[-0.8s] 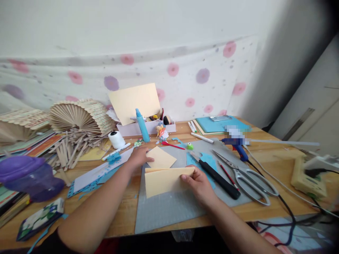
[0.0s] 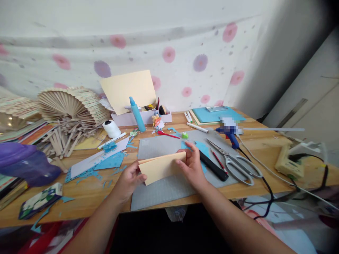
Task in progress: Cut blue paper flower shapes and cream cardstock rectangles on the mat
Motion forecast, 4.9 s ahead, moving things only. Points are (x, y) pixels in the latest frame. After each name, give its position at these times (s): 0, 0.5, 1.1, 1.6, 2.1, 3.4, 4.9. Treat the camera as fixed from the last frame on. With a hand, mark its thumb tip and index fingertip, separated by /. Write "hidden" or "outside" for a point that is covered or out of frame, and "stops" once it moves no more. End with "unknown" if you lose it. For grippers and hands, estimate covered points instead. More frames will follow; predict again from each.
cream cardstock pieces: (162, 168) (162, 171) (155, 167) (160, 168) (164, 167) (167, 173) (165, 165)
left hand: (148, 175)/(150, 165) (158, 176)/(159, 172) (151, 170)/(152, 164) (160, 176)/(157, 175) (161, 177)/(158, 180) (160, 176)/(162, 184) (168, 181)/(176, 171)
right hand: (176, 160)/(184, 146) (174, 163)/(176, 160) (176, 163)/(175, 169) (183, 162)/(180, 168) (186, 161)/(181, 165) (183, 164)/(180, 170) (172, 189)/(155, 182)

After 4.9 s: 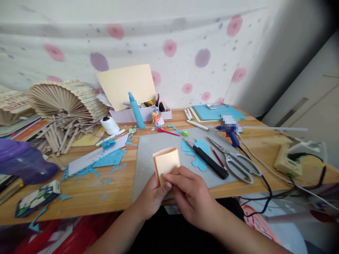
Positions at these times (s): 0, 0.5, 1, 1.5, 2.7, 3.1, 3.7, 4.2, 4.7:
cream cardstock pieces: (167, 164) (177, 189) (171, 185) (168, 186) (168, 185) (166, 185) (136, 170) (129, 168) (131, 168)
black utility knife: (207, 159) (207, 159) (207, 159) (207, 159) (207, 159) (207, 159) (201, 152) (187, 184) (188, 186)
left hand: (170, 180)/(178, 169) (179, 201)/(187, 190) (179, 194)/(184, 189) (177, 190)/(179, 178) (174, 191)/(175, 194) (169, 185)/(173, 200) (137, 166)/(143, 179) (133, 162)/(141, 175) (135, 163)/(142, 175)
right hand: (175, 188)/(157, 182) (176, 187)/(173, 173) (177, 185)/(174, 179) (180, 179)/(183, 186) (186, 181)/(181, 181) (186, 161)/(183, 161) (205, 163)/(202, 155) (197, 195)/(187, 179) (199, 197)/(188, 181)

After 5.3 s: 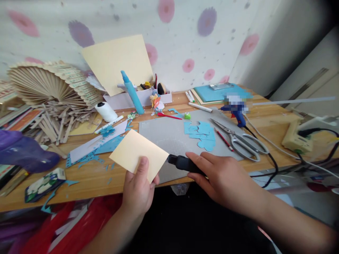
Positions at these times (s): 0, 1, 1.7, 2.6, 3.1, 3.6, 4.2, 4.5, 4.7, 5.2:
cream cardstock pieces: (139, 155) (137, 156) (133, 154) (139, 153) (139, 153) (141, 153) (142, 152) (142, 152) (142, 154) (150, 164)
black utility knife: (183, 163) (182, 162) (193, 168) (197, 170) (199, 170) (201, 170) (202, 169) (203, 169) (204, 170) (195, 170)
left hand: (150, 155)/(148, 158) (148, 157)/(147, 163) (132, 153)/(140, 164) (136, 152)/(145, 163) (137, 150)/(146, 162) (139, 151)/(148, 163) (138, 152)/(149, 166) (146, 151)/(148, 162) (146, 156)/(145, 160) (151, 170)/(156, 175)
right hand: (192, 173)/(187, 156) (190, 172)/(183, 155) (203, 178)/(192, 162) (207, 181)/(196, 165) (210, 181)/(199, 165) (212, 181)/(202, 168) (214, 180)/(203, 167) (214, 182)/(204, 166) (215, 182)/(205, 167) (207, 182)/(199, 163)

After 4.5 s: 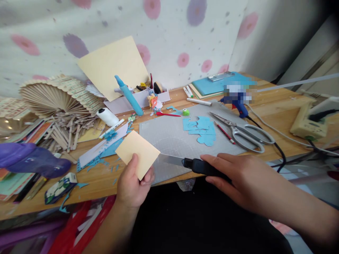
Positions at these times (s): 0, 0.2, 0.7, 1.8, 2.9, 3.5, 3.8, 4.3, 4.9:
cream cardstock pieces: (138, 153) (137, 155) (147, 164) (149, 166) (156, 170) (153, 158) (153, 160) (141, 153) (134, 151)
black utility knife: (199, 166) (200, 167) (191, 167) (186, 162) (174, 148) (179, 141) (177, 144) (195, 154) (193, 158)
left hand: (141, 152)/(145, 163) (141, 157)/(143, 161) (148, 170)/(154, 174) (152, 168)/(160, 182) (147, 169)/(155, 151) (131, 156)/(148, 149) (150, 159)/(159, 155) (141, 149)/(145, 147) (138, 147)/(135, 141)
right hand: (211, 177)/(200, 163) (212, 178)/(202, 163) (204, 178)/(195, 160) (195, 170)/(190, 155) (164, 166)/(168, 158) (173, 162)/(172, 151) (177, 163)/(171, 155) (197, 165)/(189, 151) (201, 165)/(191, 152)

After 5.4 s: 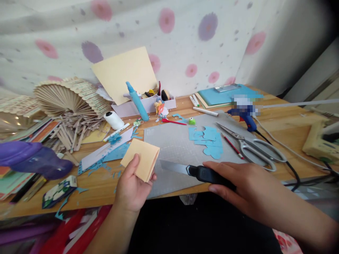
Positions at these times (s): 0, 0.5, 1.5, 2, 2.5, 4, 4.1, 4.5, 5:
cream cardstock pieces: (140, 159) (140, 164) (136, 169) (140, 174) (140, 171) hidden hidden (142, 178) (147, 174)
black utility knife: (203, 174) (194, 172) (188, 171) (195, 176) (194, 175) (194, 176) (230, 137) (194, 159) (194, 160)
left hand: (139, 155)/(145, 153) (145, 162)/(139, 151) (144, 167)/(135, 155) (143, 173)/(136, 155) (145, 170)/(142, 158) unknown
right hand: (214, 185)/(202, 169) (203, 184)/(197, 168) (198, 181)/(193, 162) (204, 186)/(197, 166) (202, 185)/(197, 164) (211, 176)/(204, 156) (229, 157)/(222, 140) (201, 168)/(196, 155) (169, 167)/(166, 164)

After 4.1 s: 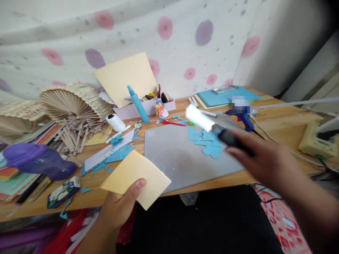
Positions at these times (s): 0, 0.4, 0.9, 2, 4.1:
cream cardstock pieces: hidden (144, 176) (149, 173) (155, 170) (173, 140)
black utility knife: (226, 136) (194, 159) (191, 160) stops
right hand: (225, 155)/(219, 139) (200, 167)/(195, 155) (169, 166)/(167, 163) (158, 171)/(155, 164) (186, 137)/(187, 141)

